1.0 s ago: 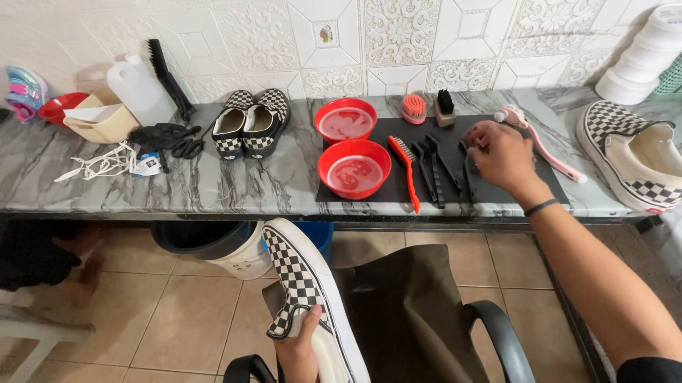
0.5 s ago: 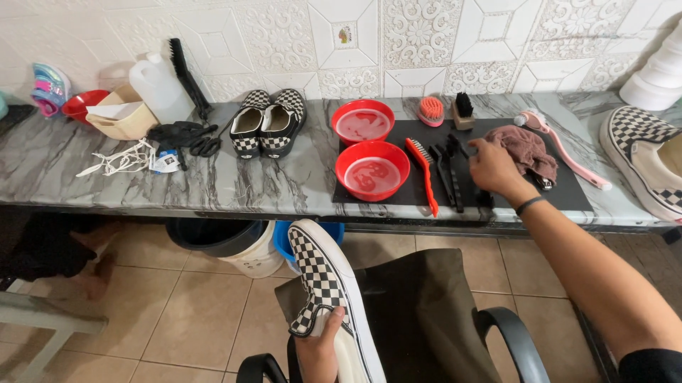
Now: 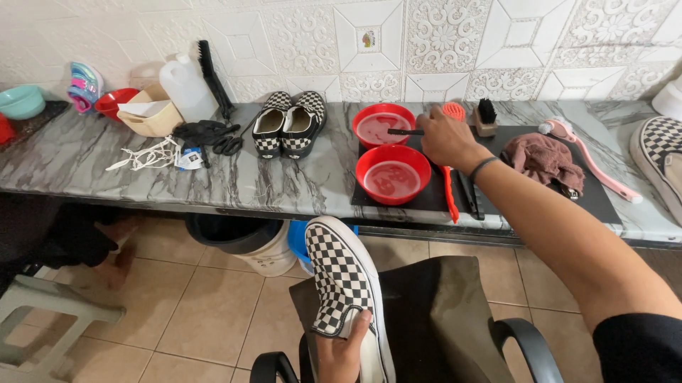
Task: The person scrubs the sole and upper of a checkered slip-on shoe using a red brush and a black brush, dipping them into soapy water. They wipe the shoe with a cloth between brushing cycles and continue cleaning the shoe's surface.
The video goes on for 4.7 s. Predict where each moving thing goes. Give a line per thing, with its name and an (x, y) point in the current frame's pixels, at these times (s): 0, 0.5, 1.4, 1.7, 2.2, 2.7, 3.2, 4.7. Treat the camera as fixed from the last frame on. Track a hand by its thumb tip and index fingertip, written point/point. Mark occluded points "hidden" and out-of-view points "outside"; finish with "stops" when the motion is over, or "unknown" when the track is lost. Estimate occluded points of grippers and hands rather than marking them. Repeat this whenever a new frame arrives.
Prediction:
checkered slip-on shoe: (350, 293) (348, 284) (367, 293) (379, 298) (383, 299) (387, 299) (378, 288) (383, 304)
thin black brush: (413, 132) (402, 137) (421, 162) (422, 211) (416, 275) (417, 235) (408, 243) (425, 247)
left hand: (365, 316)/(338, 302) (376, 314)/(342, 288) (364, 326)/(349, 308) (377, 333)/(366, 309) (385, 336)/(367, 315) (390, 336)/(368, 318) (380, 320)/(365, 311) (376, 325)/(377, 299)
right hand: (428, 135)/(420, 124) (417, 140)/(411, 131) (449, 163)/(435, 158) (404, 191)/(437, 187) (392, 253)/(420, 251) (395, 236)/(419, 235) (396, 226)/(421, 228) (417, 222)/(442, 230)

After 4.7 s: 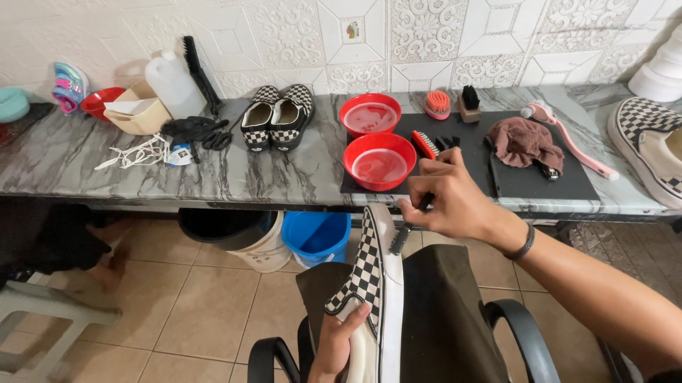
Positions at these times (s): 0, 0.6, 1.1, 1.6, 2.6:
thin black brush: (409, 226) (400, 251) (398, 236) (401, 218) (393, 265)
right hand: (401, 203)/(425, 209) (390, 226)/(414, 232) (389, 221)/(410, 226) (391, 209)/(413, 217) (382, 234)/(407, 242)

